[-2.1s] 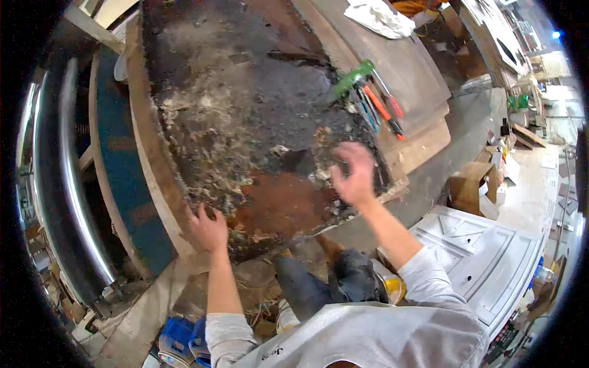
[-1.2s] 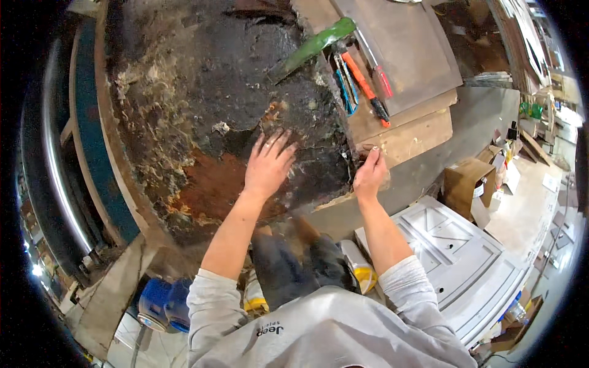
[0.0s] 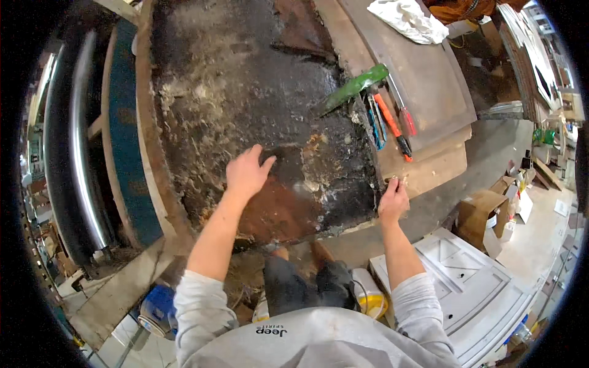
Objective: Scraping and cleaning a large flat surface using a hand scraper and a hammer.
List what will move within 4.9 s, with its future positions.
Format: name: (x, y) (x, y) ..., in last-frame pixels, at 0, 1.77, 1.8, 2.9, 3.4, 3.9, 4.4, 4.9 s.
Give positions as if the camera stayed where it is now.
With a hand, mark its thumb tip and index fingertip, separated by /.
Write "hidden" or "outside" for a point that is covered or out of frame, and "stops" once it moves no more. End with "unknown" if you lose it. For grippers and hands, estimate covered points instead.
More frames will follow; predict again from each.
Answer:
green metal scraper blade: (352, 88) (352, 88) (352, 88) (352, 88) (342, 36) (308, 16) (310, 17) (323, 30)
claw hammer with orange handle: (388, 120) (388, 120) (388, 120) (388, 120) (388, 126) (387, 131) (415, 126) (411, 34)
left hand: (271, 156)/(260, 150) (325, 80)/(315, 81) (326, 86)/(315, 90) (301, 94)/(296, 85) (342, 51)/(341, 43) (307, 8)/(321, 26) (320, 16)/(321, 29) (335, 32)/(327, 35)
right hand: (396, 177)/(393, 179) (357, 143)/(374, 135) (357, 144)/(375, 136) (369, 130)/(380, 124) (347, 33)/(345, 34) (392, 147)/(398, 137) (418, 140)/(419, 136) (418, 45)/(419, 39)

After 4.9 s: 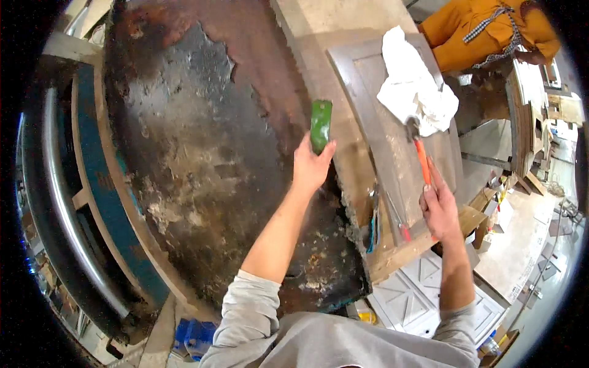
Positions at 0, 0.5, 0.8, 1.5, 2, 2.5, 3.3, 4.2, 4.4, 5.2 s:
green metal scraper blade: (319, 136) (321, 132) (331, 136) (328, 135) (332, 135) (329, 135) (335, 136) (296, 121) (302, 126) (299, 128)
claw hammer with orange handle: (424, 167) (373, 76) (364, 104) (379, 89) (455, 26) (380, 117) (381, 127) (399, 164) (395, 166) (340, 11)
left hand: (334, 141)/(323, 138) (329, 139)/(317, 137) (336, 147)/(322, 143) (334, 145)/(322, 146) (338, 149)/(323, 151) (336, 150)/(322, 150) (338, 153)/(323, 152) (309, 133)/(307, 127) (315, 133)/(310, 129) (308, 135)/(301, 134)
right hand: (428, 187)/(430, 163) (394, 96)/(378, 69) (375, 109)/(369, 94) (394, 108)/(382, 87) (441, 46)/(444, 26) (411, 87)/(409, 59) (406, 128)/(394, 102) (398, 182)/(402, 158) (393, 185)/(397, 160) (351, 50)/(343, 36)

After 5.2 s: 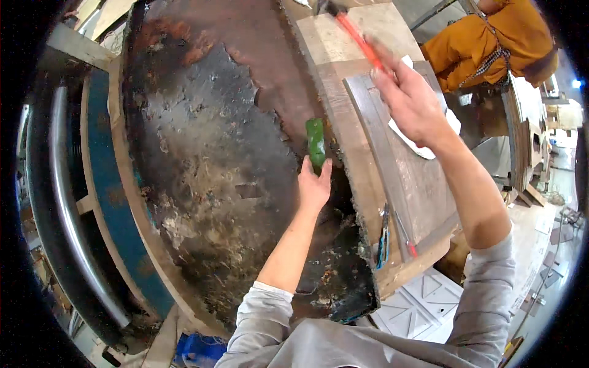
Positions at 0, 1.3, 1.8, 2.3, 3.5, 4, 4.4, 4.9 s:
green metal scraper blade: (317, 152) (322, 156) (320, 156) (326, 158) (322, 163) (321, 164) (319, 161) (330, 258)
claw hammer with orange handle: (368, 51) (374, 36) (379, 38) (364, 118) (367, 56) (396, 37) (393, 102) (404, 193)
left hand: (328, 159)/(319, 158) (334, 166)/(323, 161) (331, 166)/(317, 161) (335, 173)/(324, 170) (333, 179)/(323, 173) (332, 177)/(323, 172) (326, 160)/(325, 162) (338, 243)/(337, 242)
right hand: (376, 87)/(367, 71) (379, 53)/(372, 30) (373, 71)/(369, 46) (377, 127)/(360, 109) (379, 79)/(375, 57) (381, 67)/(384, 57) (394, 118)/(394, 87) (400, 210)/(408, 186)

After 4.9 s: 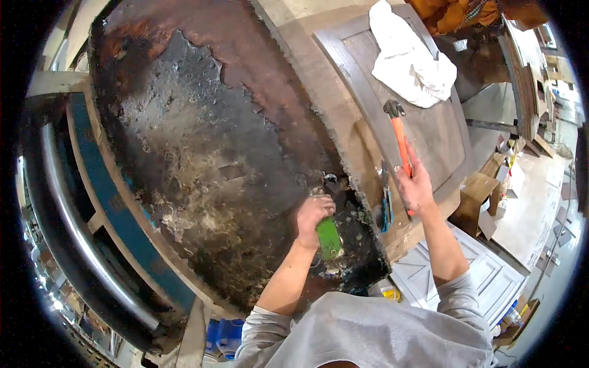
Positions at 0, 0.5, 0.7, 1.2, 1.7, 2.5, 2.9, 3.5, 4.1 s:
green metal scraper blade: (327, 230) (268, 169) (266, 144) (281, 113) (286, 135) (301, 116) (296, 133) (302, 128) (309, 128)
claw hammer with orange handle: (402, 150) (372, 174) (367, 173) (369, 172) (370, 175) (373, 175) (372, 170) (320, 76) (313, 5)
left hand: (333, 213)/(332, 212) (255, 159)/(276, 165) (250, 135)/(273, 136) (285, 108)/(298, 119) (279, 127)/(297, 139) (302, 113)/(311, 127) (302, 130)/(304, 136) (310, 141)/(307, 134) (314, 143)/(311, 133)
right hand: (399, 169)/(406, 142) (376, 185)/(378, 164) (367, 186)/(370, 165) (369, 185)/(373, 167) (369, 187)/(374, 169) (370, 189)/(375, 172) (371, 185)/(374, 168) (332, 78)/(320, 61) (309, 20)/outside

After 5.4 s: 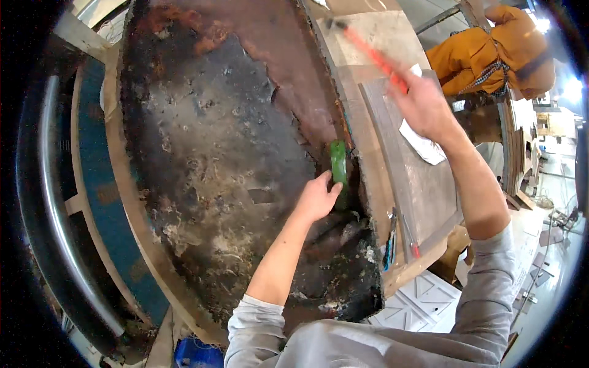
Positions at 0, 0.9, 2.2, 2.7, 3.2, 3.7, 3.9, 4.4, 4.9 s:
green metal scraper blade: (339, 170) (340, 177) (344, 176) (336, 179) (337, 176) (342, 175) (341, 178) (343, 177) (345, 181)
claw hammer with orange handle: (379, 61) (378, 130) (378, 89) (375, 149) (366, 94) (416, 22) (373, 142) (375, 84) (386, 24)
left hand: (338, 182)/(330, 172) (337, 182)/(333, 174) (342, 187)/(334, 178) (339, 183)/(337, 177) (342, 187)/(335, 176) (345, 185)/(343, 177) (345, 191)/(341, 182) (344, 194)/(342, 181) (343, 198)/(341, 186)
right hand: (393, 88)/(388, 60) (394, 137)/(379, 121) (396, 118)/(391, 96) (390, 157)/(381, 144) (385, 107)/(375, 93) (410, 39)/(411, 18) (388, 152)/(377, 139) (389, 99)/(382, 83) (388, 46)/(391, 17)

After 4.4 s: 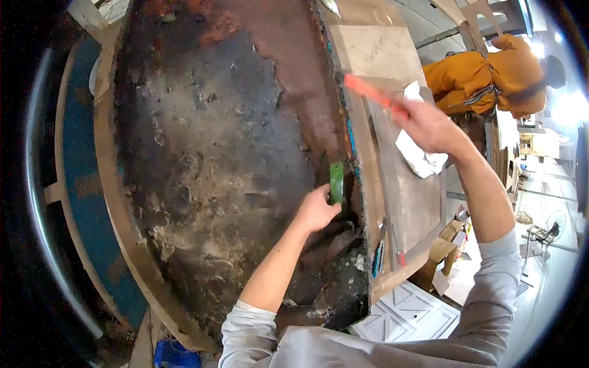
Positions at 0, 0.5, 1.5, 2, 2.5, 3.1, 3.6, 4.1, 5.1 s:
green metal scraper blade: (337, 187) (339, 191) (335, 193) (336, 196) (336, 198) (335, 199) (335, 199) (328, 207) (348, 258)
claw hammer with orange handle: (382, 99) (406, 45) (371, 151) (378, 157) (391, 95) (397, 101) (418, 123) (371, 164) (371, 164)
left hand: (338, 204)/(335, 191) (336, 208)/(333, 196) (335, 215)/(341, 199) (336, 217)/(342, 201) (333, 218)/(337, 204) (335, 216)/(338, 203) (334, 212)/(337, 200) (327, 209)/(326, 201) (345, 265)/(343, 247)
right hand: (396, 116)/(389, 99) (406, 66)/(410, 38) (389, 159)/(386, 147) (396, 167)/(385, 152) (408, 123)/(403, 104) (406, 132)/(403, 109) (419, 139)/(423, 118) (324, 157)/(327, 147) (359, 255)/(354, 269)

